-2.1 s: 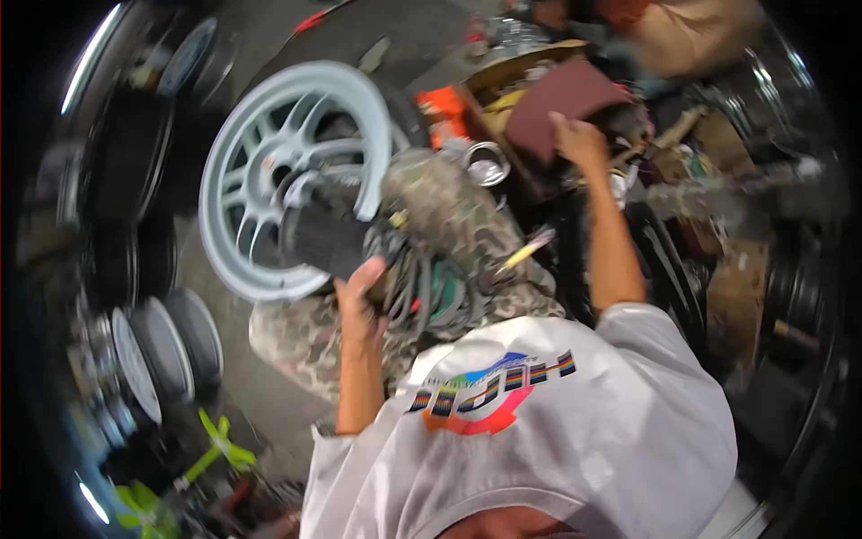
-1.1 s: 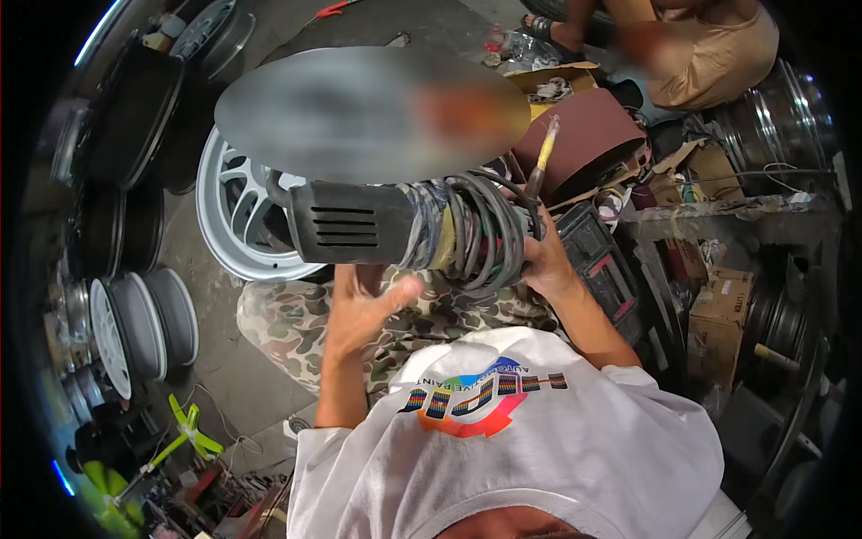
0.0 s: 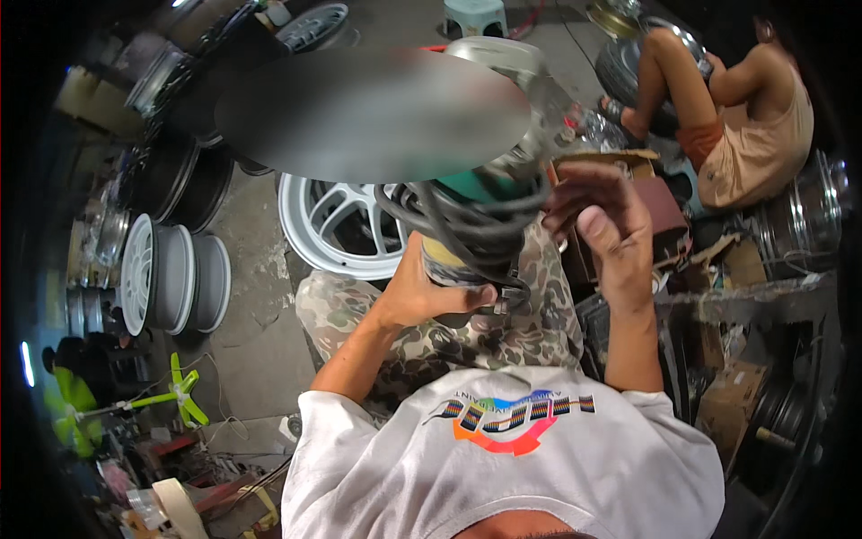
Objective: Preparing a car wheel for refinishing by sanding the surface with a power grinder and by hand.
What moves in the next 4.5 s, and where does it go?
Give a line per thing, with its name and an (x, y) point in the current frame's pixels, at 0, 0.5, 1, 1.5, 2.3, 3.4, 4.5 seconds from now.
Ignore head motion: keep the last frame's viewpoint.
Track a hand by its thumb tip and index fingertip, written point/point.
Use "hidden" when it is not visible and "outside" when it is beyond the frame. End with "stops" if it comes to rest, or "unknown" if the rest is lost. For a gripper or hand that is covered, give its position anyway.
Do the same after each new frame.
green and grey corded angle grinder: (474, 195) (363, 178) (337, 186) (351, 177) (373, 169) (337, 209) (473, 167)
left hand: (489, 302)/(490, 222) (395, 246)/(402, 196) (388, 264)/(382, 219) (395, 258)/(379, 193) (418, 240)/(404, 216) (340, 292)/(400, 244) (469, 277)/(472, 251)
right hand: (579, 215)/(566, 168) (432, 270)/(438, 222) (417, 270)/(416, 233) (416, 194)/(418, 186) (424, 23)/(420, 15) (555, 267)/(598, 233) (394, 247)/(393, 230)

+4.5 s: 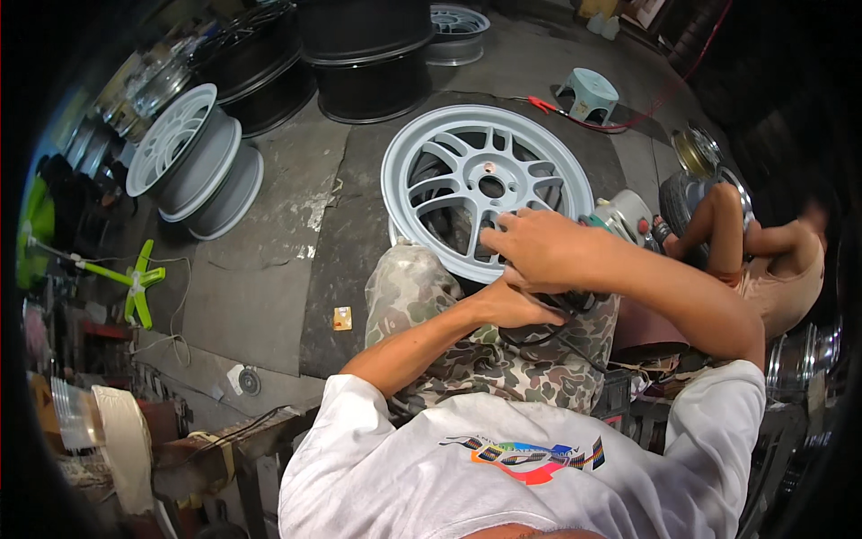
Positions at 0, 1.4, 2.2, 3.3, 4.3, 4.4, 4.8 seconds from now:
green and grey corded angle grinder: (606, 232) (546, 196) (576, 252) (553, 224) (594, 265) (564, 227) (520, 187)
left hand: (564, 314)/(566, 295) (532, 283)/(547, 253) (533, 340)/(561, 299) (518, 307)/(562, 282) (543, 333)/(568, 299) (537, 310)/(553, 287) (481, 268)/(543, 255)
right hand: (510, 259)/(511, 244) (770, 285)/(770, 286) (584, 270)/(580, 245) (580, 285)/(581, 243) (720, 140)/(725, 156) (764, 211)/(760, 221) (702, 319)/(680, 246)

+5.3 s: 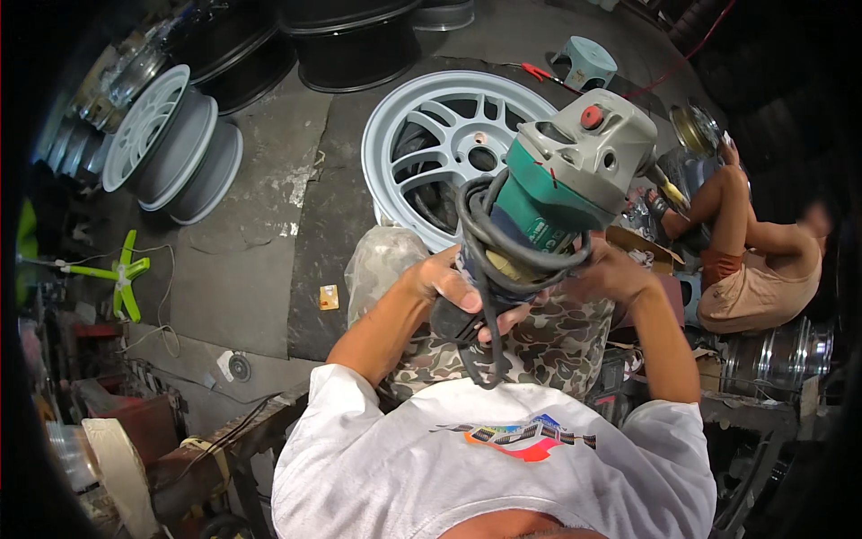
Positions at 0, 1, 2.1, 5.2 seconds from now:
green and grey corded angle grinder: (541, 209) (569, 207) (585, 290) (534, 262)
left hand: (464, 306)/(538, 292) (539, 293)/(549, 265) (514, 357)/(544, 334) (532, 333)/(523, 293)
right hand: (557, 270)/(552, 274) (830, 273)/(823, 252) (635, 143)/(642, 142) (601, 295)/(606, 291)

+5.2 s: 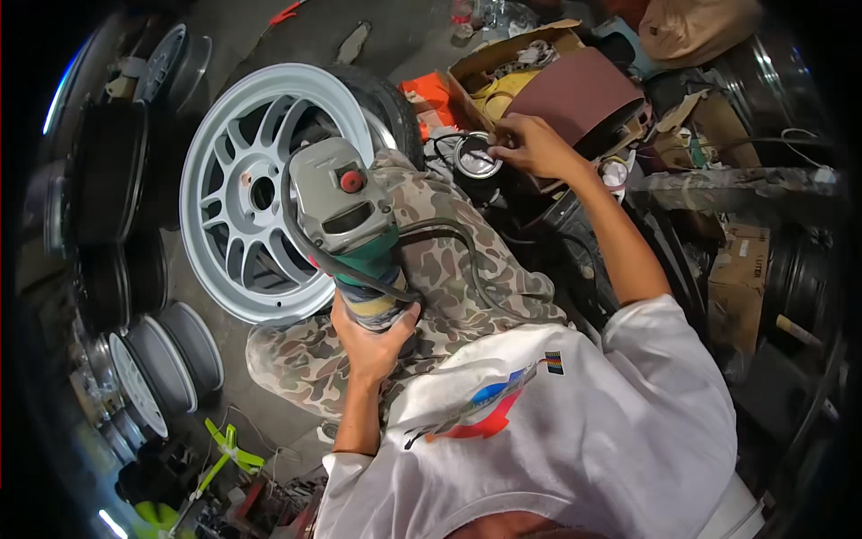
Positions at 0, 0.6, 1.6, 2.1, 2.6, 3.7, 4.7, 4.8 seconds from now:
green and grey corded angle grinder: (353, 243) (320, 265) (362, 241) (369, 237) (409, 223) (433, 249) (455, 289) (417, 241)
round metal can lid: hidden (430, 196) (459, 171) (464, 155) hidden hidden (474, 155) (474, 155)
left hand: (412, 306)/(375, 275) (403, 328)/(349, 296) (421, 312)/(376, 276) (422, 307)/(375, 266) (429, 300)/(377, 256) (412, 302)/(375, 243) (432, 354)/(407, 289) (416, 326)/(383, 272)
right hand: (494, 154)/(498, 142) (458, 223)/(457, 209) (444, 192)/(459, 153) (459, 177)/(475, 149) (470, 179)/(476, 155) (403, 164)/(374, 165) (658, 123)/(646, 87) (668, 230)/(650, 182)

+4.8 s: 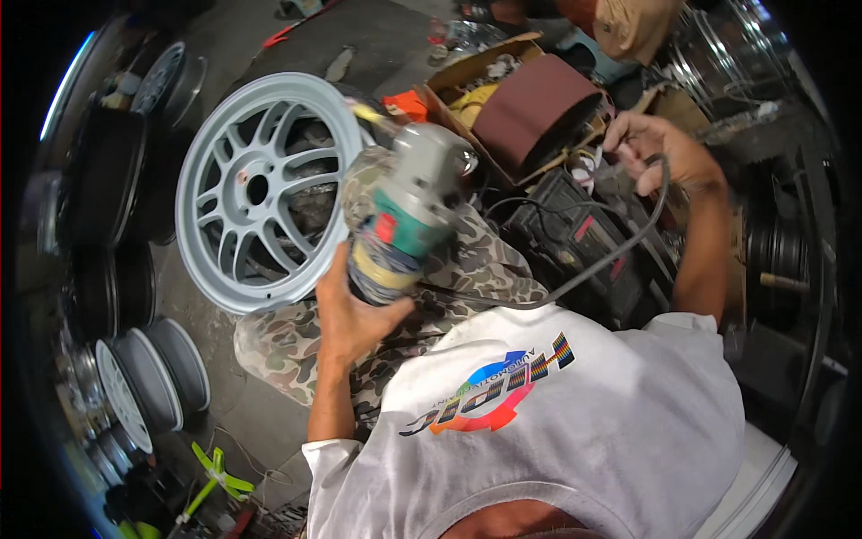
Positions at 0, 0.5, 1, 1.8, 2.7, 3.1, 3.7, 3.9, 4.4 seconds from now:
green and grey corded angle grinder: (404, 216) (366, 195) (331, 223) (356, 227) (371, 213) (374, 206) (369, 214) (369, 214) (363, 239)
left hand: (405, 298)/(373, 246) (391, 273)/(349, 228) (382, 294)/(337, 261) (390, 294)/(335, 249) (397, 285)/(349, 236) (397, 281)/(351, 234) (398, 283)/(347, 235) (400, 284)/(348, 240) (395, 299)/(335, 253)
right hand: (628, 179)/(607, 146) (517, 252)/(519, 250) (486, 254)/(488, 252) (463, 220)/(467, 216) (602, 200)/(615, 203) (639, 153)/(648, 153) (621, 70)/(626, 69) (619, 101)/(622, 98) (621, 120)/(623, 116)

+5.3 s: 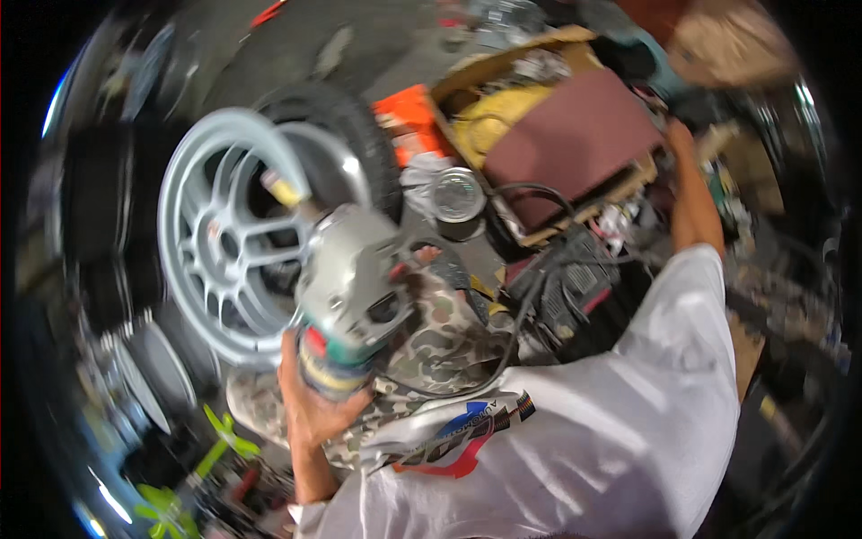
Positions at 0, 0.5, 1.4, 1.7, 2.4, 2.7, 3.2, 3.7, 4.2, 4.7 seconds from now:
green and grey corded angle grinder: (345, 303) (357, 287) (125, 487) (147, 524) (200, 153) (308, 130) (314, 162) (294, 151) (327, 199) (304, 190)
light grey alloy wheel: (236, 240) (236, 240) (236, 240) (236, 240) (231, 245) (262, 204) (272, 212) (191, 250) (197, 234) (197, 225)
left hand: (369, 384)/(315, 334) (381, 366)/(324, 309) outside/(90, 394) outside/(139, 528) (146, 262)/(143, 263) (187, 271)/(188, 276) (193, 267)/(186, 275) (120, 301)/(120, 311) (124, 212)/(124, 227) (114, 236)/(119, 246)
right hand: (644, 126)/(650, 120) (673, 52)/(674, 45) (189, 494)/(115, 427) (232, 478)/(155, 460) (152, 164)/(168, 129) (275, 127)/(283, 118) (283, 145)/(290, 144) (274, 131)/(265, 124) (301, 209)/(303, 173) (291, 218)/(299, 164)

